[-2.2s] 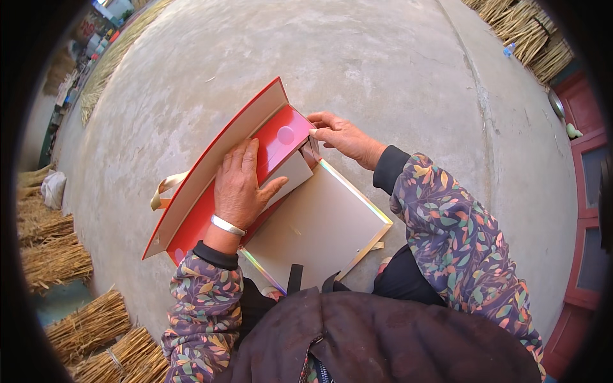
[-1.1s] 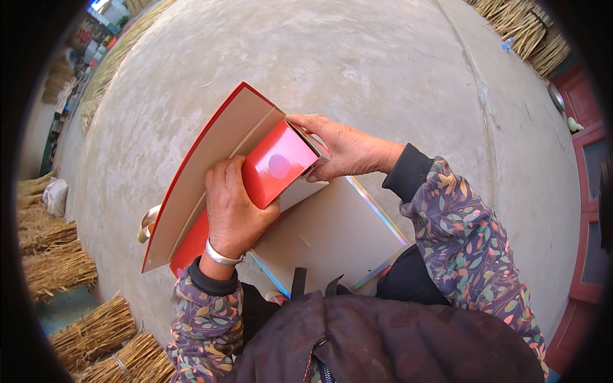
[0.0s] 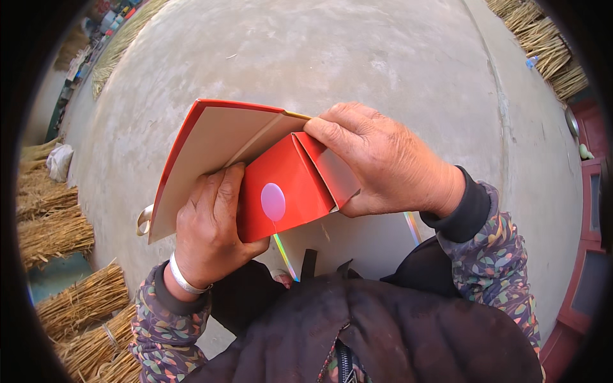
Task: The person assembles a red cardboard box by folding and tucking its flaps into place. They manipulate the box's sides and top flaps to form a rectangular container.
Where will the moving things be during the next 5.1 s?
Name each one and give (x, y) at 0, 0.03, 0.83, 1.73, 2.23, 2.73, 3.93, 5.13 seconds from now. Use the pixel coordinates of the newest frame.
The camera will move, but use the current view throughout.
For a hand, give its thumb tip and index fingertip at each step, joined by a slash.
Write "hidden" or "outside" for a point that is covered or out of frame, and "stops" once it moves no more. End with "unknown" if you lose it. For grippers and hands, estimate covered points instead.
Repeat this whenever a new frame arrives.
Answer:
red cardboard gift box: (268, 187) (269, 187) (270, 176) (274, 182) (264, 180) (275, 193) (248, 177) (277, 165)
left hand: (256, 225)/(244, 159) (256, 224)/(244, 157) (275, 179)/(265, 109) (259, 177)/(274, 104) (267, 165)/(261, 91) (266, 163)/(290, 106) (247, 78)/(268, 47) (250, 114)/(267, 69)
right hand: (346, 193)/(311, 130) (345, 191)/(310, 128) (331, 166)/(298, 102) (322, 160)/(306, 103) (310, 156)/(301, 99) (306, 171)/(300, 110) (304, 128)/(284, 79) (320, 99)/(312, 86)

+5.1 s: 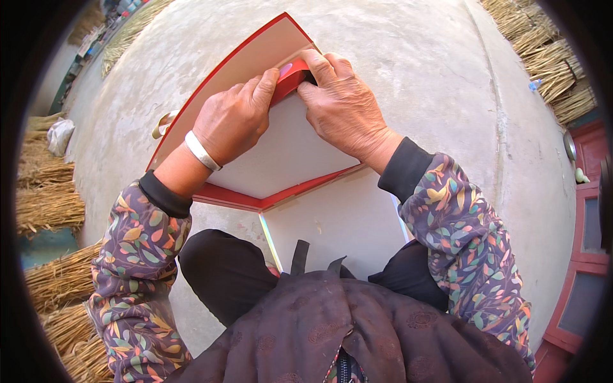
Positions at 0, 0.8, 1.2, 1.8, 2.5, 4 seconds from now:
left hand: (256, 104)/(275, 68) (255, 92)/(266, 60) (258, 90)/(271, 56) (283, 80)/(293, 45) (282, 92)/(290, 59) (303, 76)/(289, 66)
right hand: (315, 97)/(309, 86) (315, 86)/(302, 72) (322, 89)/(310, 76) (319, 87)/(312, 80) (313, 103)/(313, 69) (317, 98)/(335, 69)

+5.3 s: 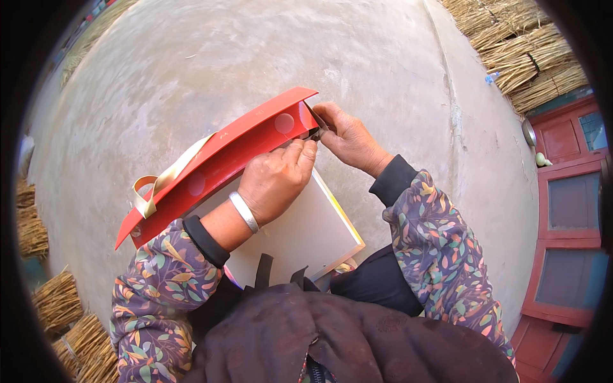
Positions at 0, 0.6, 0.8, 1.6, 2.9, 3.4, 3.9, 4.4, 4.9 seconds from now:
red cardboard gift box: (254, 182) (243, 183) (239, 180) (242, 177) (235, 181) (232, 184) (228, 183) (225, 189) (229, 193)
left hand: (297, 162)/(311, 136) (276, 152)/(298, 122) (273, 145)/(293, 119) (284, 132)/(306, 109) (290, 126)/(296, 118) (283, 132)/(293, 124) (280, 134)/(283, 125) (282, 144)/(276, 142) (277, 154)/(270, 154)
right hand: (317, 130)/(311, 114) (303, 124)/(299, 105) (298, 134)/(297, 108) (300, 116)/(314, 108) (304, 121)/(306, 115) (305, 126)/(305, 119) (297, 131)/(298, 126) (294, 143)/(290, 137) (294, 147)/(285, 143)

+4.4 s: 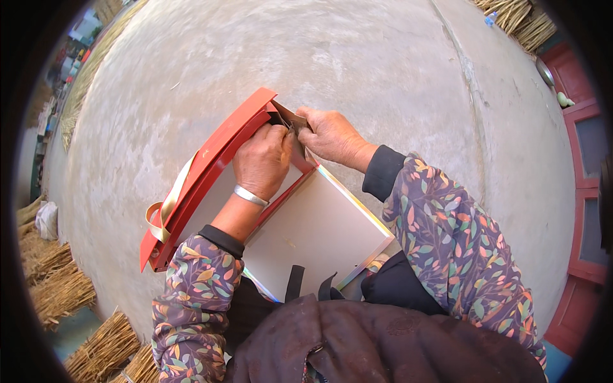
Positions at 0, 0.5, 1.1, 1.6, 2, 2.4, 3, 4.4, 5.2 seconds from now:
red cardboard gift box: (251, 190) (253, 192) (258, 194) (258, 193) (262, 193) (268, 191) (259, 193) (280, 188) (279, 182)
left hand: (289, 136)/(284, 136) (287, 147)/(280, 148) (275, 167)/(269, 166) (281, 172)/(271, 163) (273, 196)/(278, 186) (262, 193)/(266, 187) (274, 200)/(291, 174) (258, 175)/(256, 136) (283, 125)/(285, 97)
right hand: (302, 131)/(298, 127) (301, 135)/(293, 133) (304, 125)/(292, 120) (304, 119)/(300, 114) (313, 112)/(302, 108) (309, 112)/(301, 109) (316, 128)/(305, 107) (318, 150)/(322, 147) (306, 147)/(312, 147)

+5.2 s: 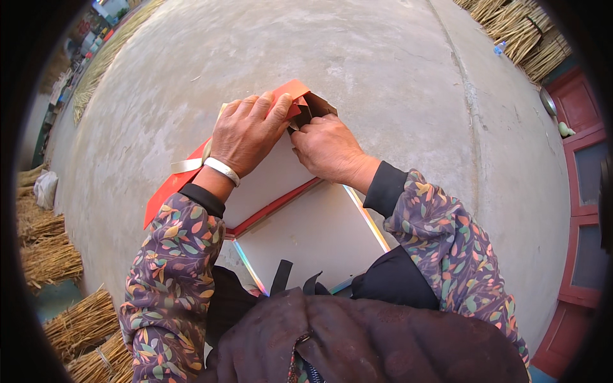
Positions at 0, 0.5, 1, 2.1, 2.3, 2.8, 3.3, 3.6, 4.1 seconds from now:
red cardboard gift box: (266, 180) (251, 166) (245, 167) (251, 160) (251, 161) (250, 161) (246, 170) (246, 169) (249, 164)
left hand: (278, 123)/(283, 94) (254, 80)/(249, 76) (250, 74)/(243, 77) (283, 75)/(288, 59) (283, 79)/(293, 68) (250, 80)/(269, 55) (258, 125)/(256, 116) (270, 155)/(260, 109) (229, 130)/(237, 121)
right hand: (298, 147)/(304, 148) (295, 140)/(296, 143) (300, 137)/(301, 139) (298, 137)/(304, 140) (302, 140)/(308, 142) (303, 150)/(310, 151) (314, 167)/(318, 167) (311, 169)/(312, 169) (302, 153)/(310, 150)

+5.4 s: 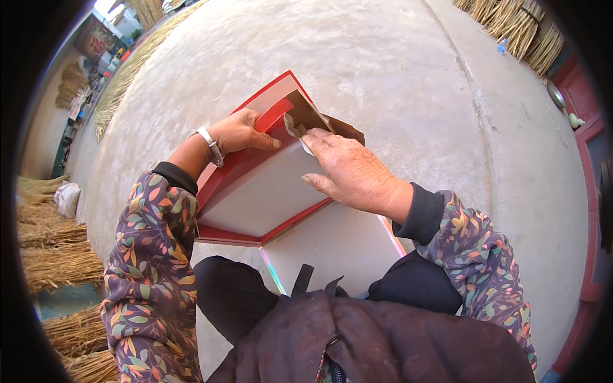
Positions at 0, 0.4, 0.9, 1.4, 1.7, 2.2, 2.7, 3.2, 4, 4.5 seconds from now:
red cardboard gift box: (270, 187) (280, 185) (288, 185) (286, 188) (282, 193) (268, 200) (274, 196) (282, 189) (284, 193) (284, 194)
left hand: (278, 145)/(277, 141) (289, 140)/(284, 135) (243, 189)/(246, 160) (238, 183)/(248, 170) (239, 178)/(254, 161) (242, 189)/(256, 169) (198, 204)/(185, 192) (234, 207)/(216, 201) (226, 219)/(219, 202) (226, 222)/(222, 203)
right hand: (308, 169)/(307, 132) (329, 150)/(325, 138) (340, 140)/(329, 127) (354, 143)/(349, 125) (352, 149)/(349, 126) (294, 151)/(279, 133) (260, 172)/(263, 153) (266, 163)/(267, 143) (270, 162)/(274, 143) (267, 167)/(265, 152)

